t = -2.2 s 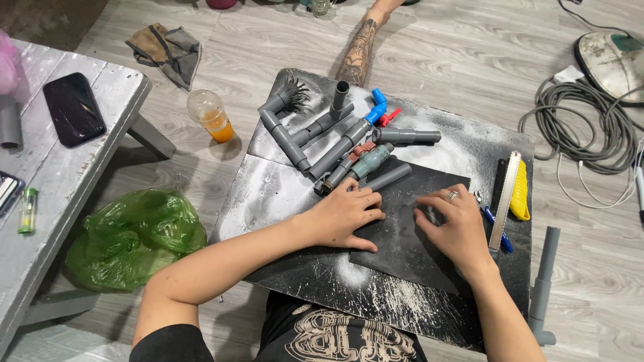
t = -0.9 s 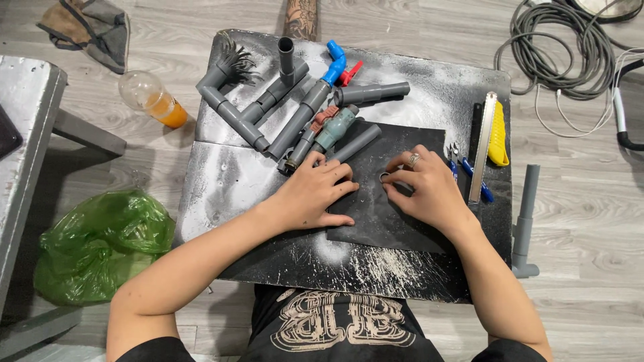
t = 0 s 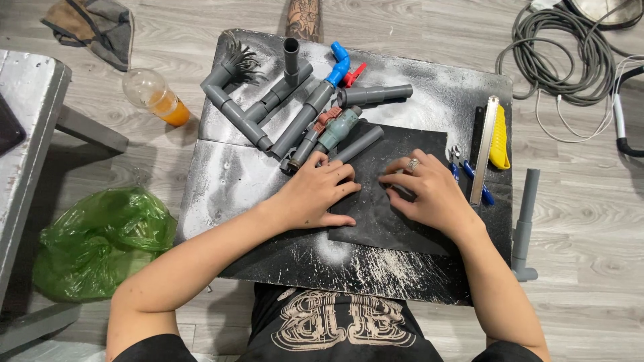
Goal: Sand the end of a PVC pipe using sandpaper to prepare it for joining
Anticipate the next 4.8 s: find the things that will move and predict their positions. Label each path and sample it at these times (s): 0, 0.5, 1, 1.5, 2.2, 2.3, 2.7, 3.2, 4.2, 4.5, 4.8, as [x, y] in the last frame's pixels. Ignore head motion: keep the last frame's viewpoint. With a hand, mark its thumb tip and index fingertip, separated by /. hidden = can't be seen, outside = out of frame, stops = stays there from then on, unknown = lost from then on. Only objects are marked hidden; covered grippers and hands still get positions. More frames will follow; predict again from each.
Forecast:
short gray PVC pipe piece: [387, 184] [388, 180] [395, 179] [382, 185] [395, 174] [385, 180] [383, 191] [398, 172] [391, 169] [395, 172] [398, 170]
right hand: [388, 189]/[384, 184] [384, 182]/[385, 180] [385, 183]/[389, 181] [379, 187]/[380, 184] [389, 176]/[390, 173] [383, 181]/[383, 177] [381, 191]/[380, 187] [391, 177]/[392, 174] [386, 175]/[388, 172] [388, 180]/[390, 176] [394, 177]/[395, 172]

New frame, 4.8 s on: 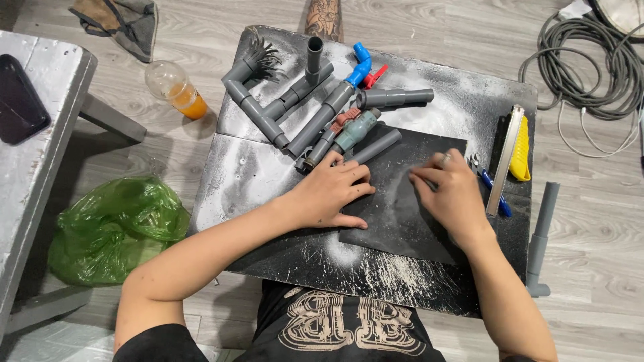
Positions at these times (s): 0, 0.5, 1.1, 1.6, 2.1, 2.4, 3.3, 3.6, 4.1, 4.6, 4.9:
short gray PVC pipe piece: [415, 175] [403, 190] [399, 185] [407, 168] [415, 167] [413, 168] [407, 170] [407, 168] [402, 189] [405, 169] [410, 173]
right hand: [410, 182]/[410, 177] [400, 191]/[400, 185] [396, 184]/[397, 181] [403, 173]/[404, 167] [409, 173]/[411, 167] [410, 174]/[409, 169] [404, 175]/[403, 171] [404, 175]/[404, 171] [403, 188]/[400, 183] [402, 174]/[401, 171] [403, 180]/[403, 177]

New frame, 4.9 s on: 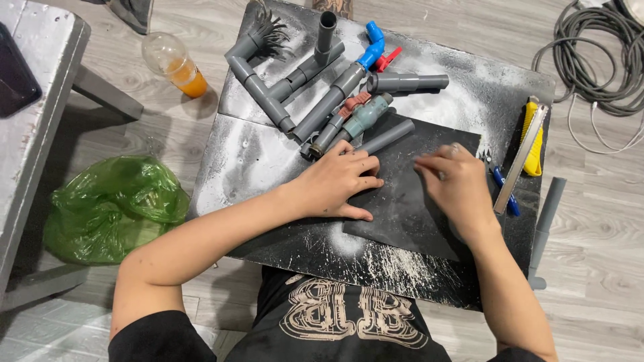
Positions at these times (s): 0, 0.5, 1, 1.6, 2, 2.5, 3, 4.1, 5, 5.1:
short gray PVC pipe piece: [420, 164] [410, 176] [424, 170] [414, 183] [420, 169] [428, 165] [419, 175] stops
left hand: [372, 219]/[372, 184] [373, 219]/[374, 185] [376, 218]/[377, 185] [376, 219]/[376, 184] [375, 219]/[375, 184] [374, 219]/[374, 186] [374, 219]/[372, 185] [375, 216]/[374, 185] [377, 208]/[374, 185] [378, 195]/[378, 184]
right hand: [412, 170]/[412, 167] [409, 177]/[409, 173] [415, 174]/[415, 170] [413, 180]/[411, 178] [413, 173]/[413, 170] [423, 170]/[425, 163] [421, 177]/[418, 171] [412, 178]/[417, 174] [415, 179]/[423, 177] [415, 182]/[421, 181]

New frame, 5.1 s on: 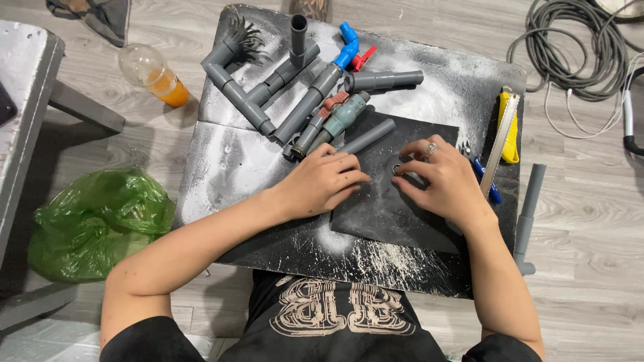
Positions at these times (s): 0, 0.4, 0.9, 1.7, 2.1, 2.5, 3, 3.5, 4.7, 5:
short gray PVC pipe piece: [397, 170] [386, 177] [388, 180] [385, 179] [386, 179] [386, 178] [387, 178] [389, 175] [380, 182] [378, 188]
left hand: [362, 190]/[361, 180] [347, 172]/[370, 171] [337, 179]/[358, 179] [352, 194]/[362, 193] [350, 190]/[368, 193] [350, 193]/[367, 192] [350, 195]/[369, 191] [361, 186]/[356, 184] [355, 237]/[371, 170] [356, 237]/[372, 170]
right hand: [398, 176]/[403, 174] [384, 181]/[387, 181] [383, 187]/[383, 180] [385, 182]/[387, 177] [385, 182]/[388, 178] [387, 180]/[389, 176] [387, 181]/[390, 176] [387, 178]/[391, 173] [378, 188]/[378, 181] [375, 196]/[374, 191]

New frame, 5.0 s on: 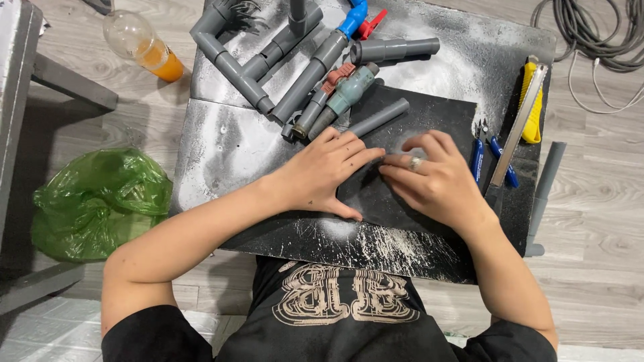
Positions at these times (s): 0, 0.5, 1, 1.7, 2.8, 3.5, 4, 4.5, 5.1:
short gray PVC pipe piece: [386, 172] [385, 178] [363, 189] [371, 177] [391, 179] [399, 167] [394, 167] [413, 158] [417, 155]
left hand: [361, 223]/[380, 152] [361, 222]/[388, 141] [355, 224]/[390, 133] [356, 223]/[390, 134] [357, 222]/[392, 141] [357, 222]/[392, 145] [357, 221]/[391, 144] [358, 220]/[365, 168] [360, 217]/[360, 171]
right hand: [382, 180]/[382, 176] [384, 184]/[383, 176] [367, 194]/[366, 191] [373, 185]/[372, 183] [389, 188]/[391, 180] [397, 181]/[398, 170] [391, 176]/[394, 170] [413, 159]/[415, 158] [414, 156]/[419, 156]

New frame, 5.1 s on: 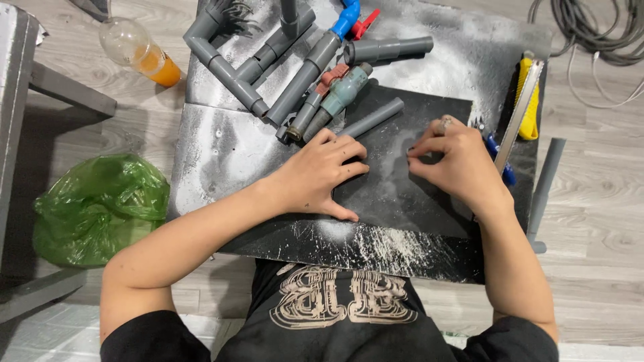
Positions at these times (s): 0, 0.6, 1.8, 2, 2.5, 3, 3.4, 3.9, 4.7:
short gray PVC pipe piece: [413, 156] [404, 150] [418, 143] [419, 142] [419, 141] [410, 148] stops
right hand: [409, 157]/[414, 157] [402, 156]/[407, 154] [418, 149]/[421, 147] [418, 149]/[421, 148] [419, 150]/[419, 148] [410, 154]/[414, 152] stops

